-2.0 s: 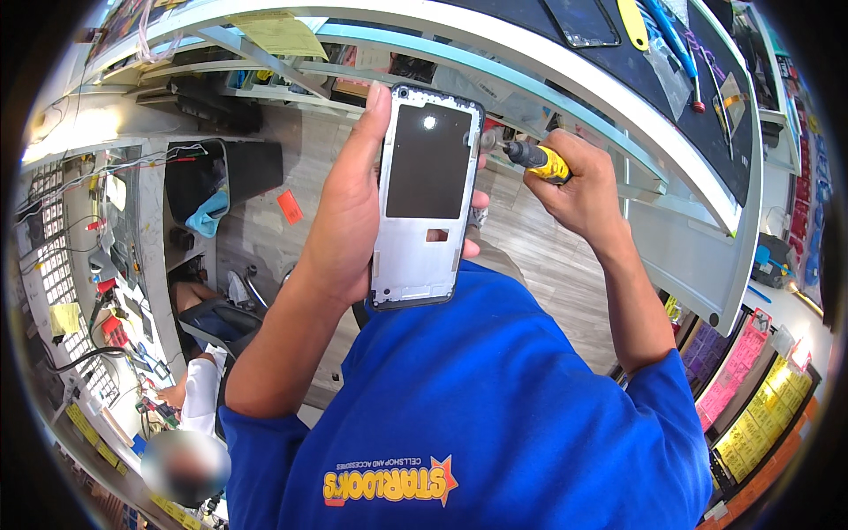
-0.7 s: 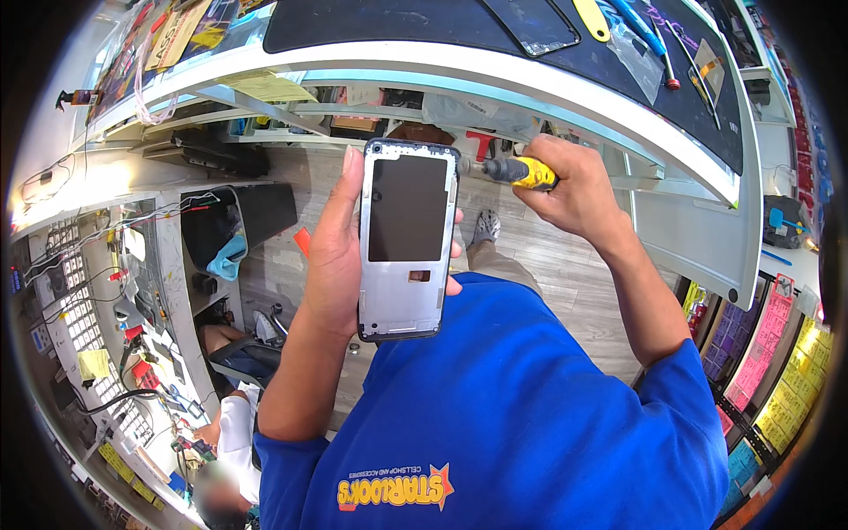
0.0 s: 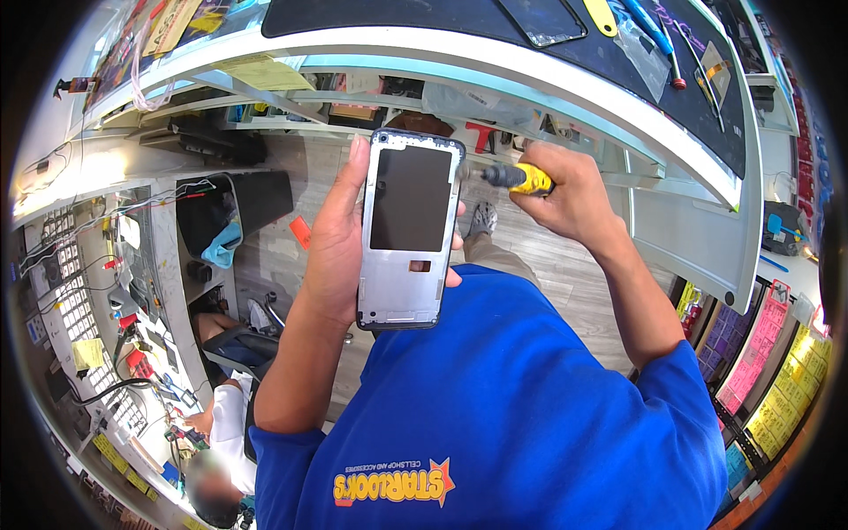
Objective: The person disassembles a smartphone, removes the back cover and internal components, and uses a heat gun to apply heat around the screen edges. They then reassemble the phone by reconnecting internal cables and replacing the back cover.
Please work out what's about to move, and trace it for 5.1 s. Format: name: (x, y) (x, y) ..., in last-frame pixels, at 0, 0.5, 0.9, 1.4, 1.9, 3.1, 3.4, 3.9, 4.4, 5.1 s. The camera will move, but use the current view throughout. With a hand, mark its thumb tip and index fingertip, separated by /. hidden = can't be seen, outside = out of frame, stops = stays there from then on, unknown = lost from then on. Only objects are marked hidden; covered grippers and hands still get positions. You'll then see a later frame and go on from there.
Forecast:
silver phone chassis with black pad: (408, 229) (407, 232) (406, 234) (380, 256) (360, 230) (246, 214) (248, 215) (253, 216) (255, 214) (244, 228)
yellow and black rotary tool: (521, 179) (523, 174) (528, 172) (482, 174) (469, 157) (456, 226) (464, 217) (470, 216) (468, 226) (466, 247)
left hand: (348, 138)/(448, 159) (347, 144)/(445, 164) (347, 149)/(444, 164) (347, 174)/(428, 205) (396, 232)/(378, 190) (171, 268)/(268, 118) (172, 272)/(274, 115) (176, 276)/(281, 116) (178, 274)/(283, 115) (173, 297)/(268, 126)
right hand: (515, 192)/(526, 172) (514, 191)/(525, 172) (509, 188)/(518, 173) (448, 208)/(449, 215) (432, 190)/(443, 197) (443, 246)/(451, 228) (447, 242)/(457, 225) (453, 235)/(466, 223) (452, 245)/(464, 231) (453, 264)/(460, 248)

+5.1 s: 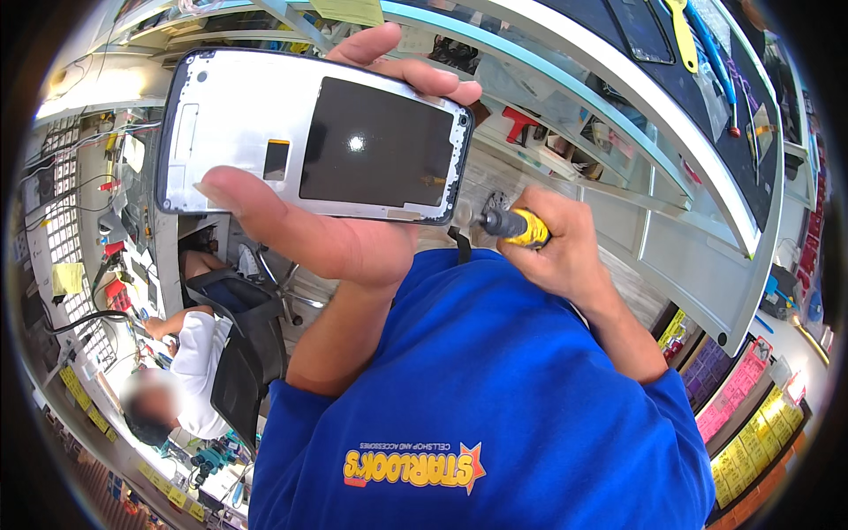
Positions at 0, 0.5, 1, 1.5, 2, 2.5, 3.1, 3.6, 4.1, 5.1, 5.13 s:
silver phone chassis with black pad: (315, 136) (305, 163) (299, 172) (292, 172) (298, 154) (318, 142) (340, 130) (399, 118) (406, 124) (415, 130) (414, 129)
yellow and black rotary tool: (517, 227) (520, 227) (516, 231) (513, 240) (519, 221) (541, 184) (551, 177) (567, 156) (555, 199) (562, 199) (562, 203)
left hand: (187, 210)/(382, 27) (176, 258)/(364, 21) (173, 261)/(360, 37) (163, 277)/(352, 22) (166, 251)/(372, 14) (169, 208)/(397, 22) (186, 169)/(416, 19) (299, 61)/(453, 47) (393, 100)/(407, 84) (421, 103)/(435, 82) (423, 102)/(436, 81)
right hand: (500, 242)/(511, 227) (499, 241)/(512, 224) (494, 246)/(507, 232) (490, 252)/(504, 236) (496, 235)/(511, 219) (513, 207)/(533, 194) (522, 193)/(540, 181) (514, 179)/(500, 186) (520, 218)/(537, 206) (546, 216)/(563, 200) (546, 214)/(564, 199)

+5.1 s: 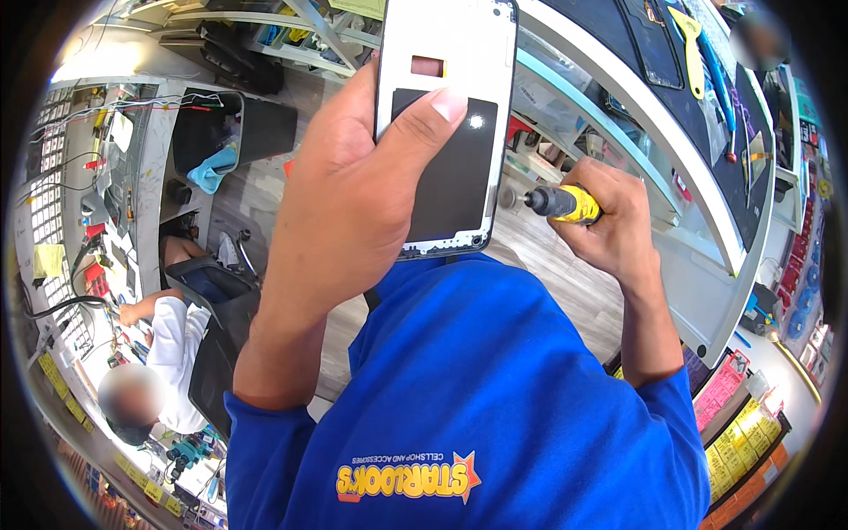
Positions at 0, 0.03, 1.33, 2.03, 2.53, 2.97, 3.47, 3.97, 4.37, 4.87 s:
silver phone chassis with black pad: (444, 119) (443, 118) (474, 127) (476, 139) (466, 138) (461, 160) (421, 196) (381, 148) (256, 133) (254, 112)
yellow and black rotary tool: (564, 203) (564, 206) (594, 149) (604, 128) (605, 127) (602, 123) (584, 133) (570, 126) (494, 204) (490, 172)
left hand: (461, 93)/(465, 74) (463, 91)/(467, 73) (485, 131)/(483, 99) (484, 144)/(480, 114) (466, 137)/(466, 117) (458, 164)/(463, 137) (420, 178)/(430, 180) (439, 217)/(368, 57) (152, 171)/(268, 27) (142, 135)/(276, 3)
right hand: (547, 217)/(566, 204) (548, 216)/(566, 202) (573, 169)/(592, 155) (583, 144)/(601, 136) (582, 140)/(601, 137) (582, 139)/(598, 128) (528, 166)/(523, 174) (513, 142)/(510, 158) (465, 224)/(482, 213) (466, 196)/(490, 186)

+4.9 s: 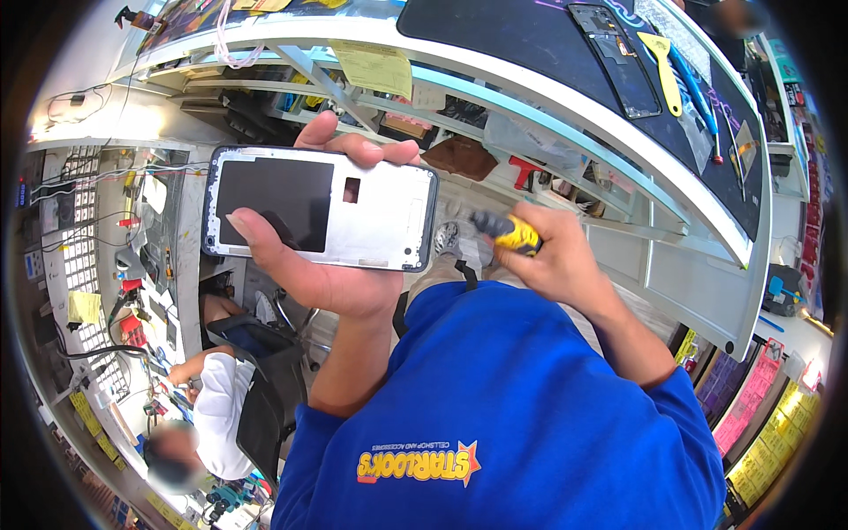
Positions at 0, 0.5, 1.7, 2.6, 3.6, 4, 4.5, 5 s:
silver phone chassis with black pad: (322, 208) (325, 203) (497, 291) (291, 286) (236, 207) (282, 118) (382, 16) outside
yellow and black rotary tool: (507, 231) (559, 223) (577, 234) (432, 168) hidden hidden hidden hidden
left hand: (225, 222)/(324, 115) (227, 212)/(327, 110) (384, 335)/(503, 169) (303, 404)/(273, 145) (172, 228)/(221, 146) (219, 104)/(295, 55) outside outside
right hand: (490, 254)/(509, 242) (547, 272)/(536, 227) (575, 279)/(567, 219) (389, 220)/(393, 214) (517, 102)/(516, 90) (520, 103)/(520, 90) (516, 159)/(518, 155) (685, 52)/(701, 33)

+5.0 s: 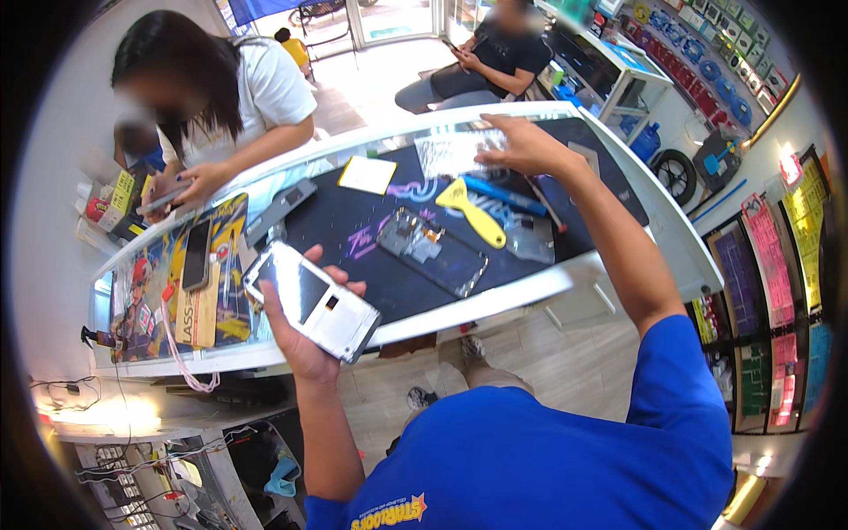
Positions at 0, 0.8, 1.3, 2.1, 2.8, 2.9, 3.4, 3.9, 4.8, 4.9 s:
silver phone chassis with black pad: (313, 302) (393, 138) (472, 92) (342, 73) (405, 148) (396, 162) (369, 243) (381, 254) (384, 251) (385, 247)
bubble wrap sleeve: (462, 152) (466, 134) (510, 122) (455, 97) (478, 141) (459, 144) stops
replacement screen with orange flex cable: hidden (470, 133) (510, 130) (473, 145) (575, 167) (577, 178) (494, 175) (464, 170) (466, 149) (477, 141)
left hand: (256, 284)/(320, 249) (382, 83)/(422, 107) (589, 28)/(549, 50) outside/(373, 4) (390, 99)/(413, 126) (380, 111)/(409, 137) (313, 225)/(395, 191) (316, 231)/(410, 203) (318, 222)/(410, 192) (315, 221)/(414, 194)
right hand: (481, 163)/(483, 122) (497, 122)/(490, 115) (548, 142)/(506, 136) (534, 165)/(512, 153) (629, 169)/(611, 167) (628, 175)/(609, 173) (548, 136)/(527, 144) (526, 159)/(478, 138) (505, 152)/(445, 129) (505, 142)/(450, 132)

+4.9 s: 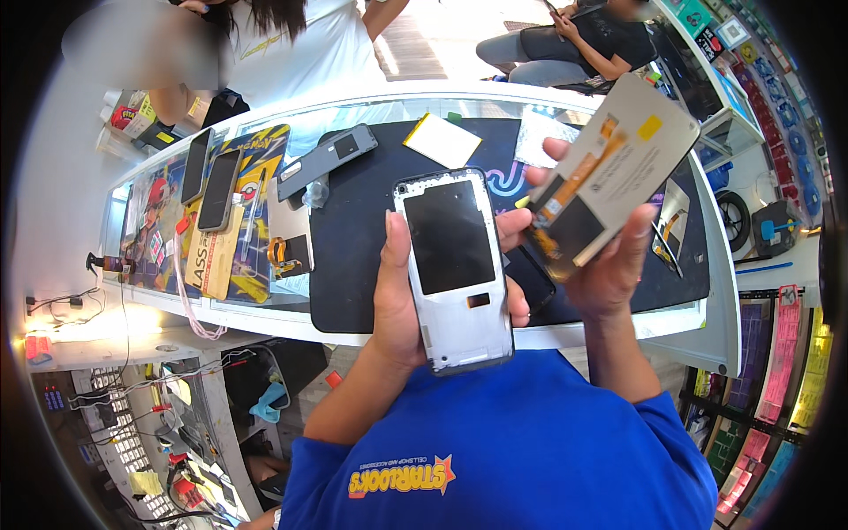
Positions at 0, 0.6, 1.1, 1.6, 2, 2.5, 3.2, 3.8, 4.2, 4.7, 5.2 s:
silver phone chassis with black pad: (454, 269) (398, 245) (413, 270) (454, 289) (456, 296) (497, 285) (497, 285) (520, 298) (525, 294) (513, 296) (524, 294)
replacement screen with orange flex cable: (608, 178) (498, 247) (530, 205) (540, 181) (561, 170) (561, 160) (559, 162) (568, 164) (566, 163) (561, 162) (568, 158)
left hand: (372, 214)/(506, 206) (309, 226)/(406, 173) (325, 289)/(469, 199) (385, 339)/(504, 217) (401, 362)/(500, 229) (472, 373)/(524, 246) (461, 368)/(525, 246) (520, 380)/(539, 248) (505, 378)/(541, 256) (486, 392)/(536, 261) (504, 389)/(547, 260)
right hand: (651, 212)/(570, 138) (504, 279)/(493, 209) (585, 190)/(498, 197) (606, 169)/(506, 184) (632, 158)/(520, 154) (632, 156)/(529, 149) (627, 152)/(522, 157) (637, 163)/(538, 143) (636, 161)/(535, 140) stops

